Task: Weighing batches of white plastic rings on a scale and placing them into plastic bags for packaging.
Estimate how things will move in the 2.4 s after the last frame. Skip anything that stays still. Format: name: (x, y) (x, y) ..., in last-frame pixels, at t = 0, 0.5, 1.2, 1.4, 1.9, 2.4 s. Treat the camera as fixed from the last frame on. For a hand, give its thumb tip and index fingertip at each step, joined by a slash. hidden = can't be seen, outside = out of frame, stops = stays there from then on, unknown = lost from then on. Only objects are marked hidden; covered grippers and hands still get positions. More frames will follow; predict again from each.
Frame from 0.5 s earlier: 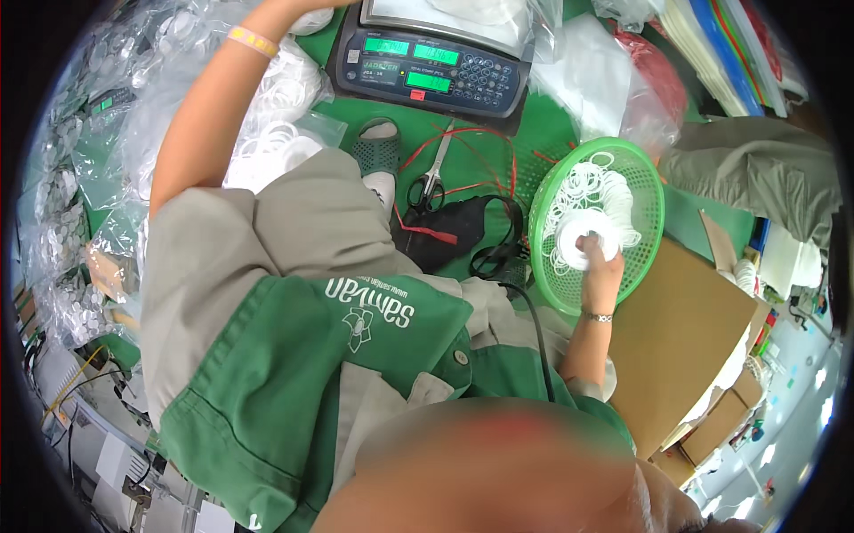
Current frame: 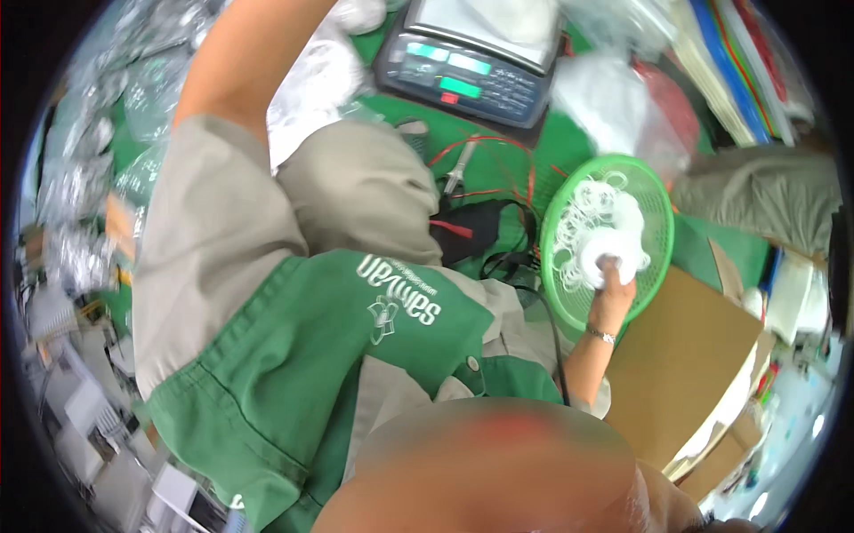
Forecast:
clear bag filled with white rings: (514, 17) (417, 66) (331, 129) (335, 102) stops
stack of white plastic rings: (610, 256) (630, 255) (598, 141) (584, 130) (714, 149) hidden
empty clear plastic bag: (600, 103) (600, 103) (600, 103) (603, 94) (631, 109) (772, 168)
right hand: (608, 261)/(610, 253) (627, 258)/(631, 243) (600, 136)/(605, 131) (591, 123)/(597, 120) (711, 145)/(717, 146) unknown

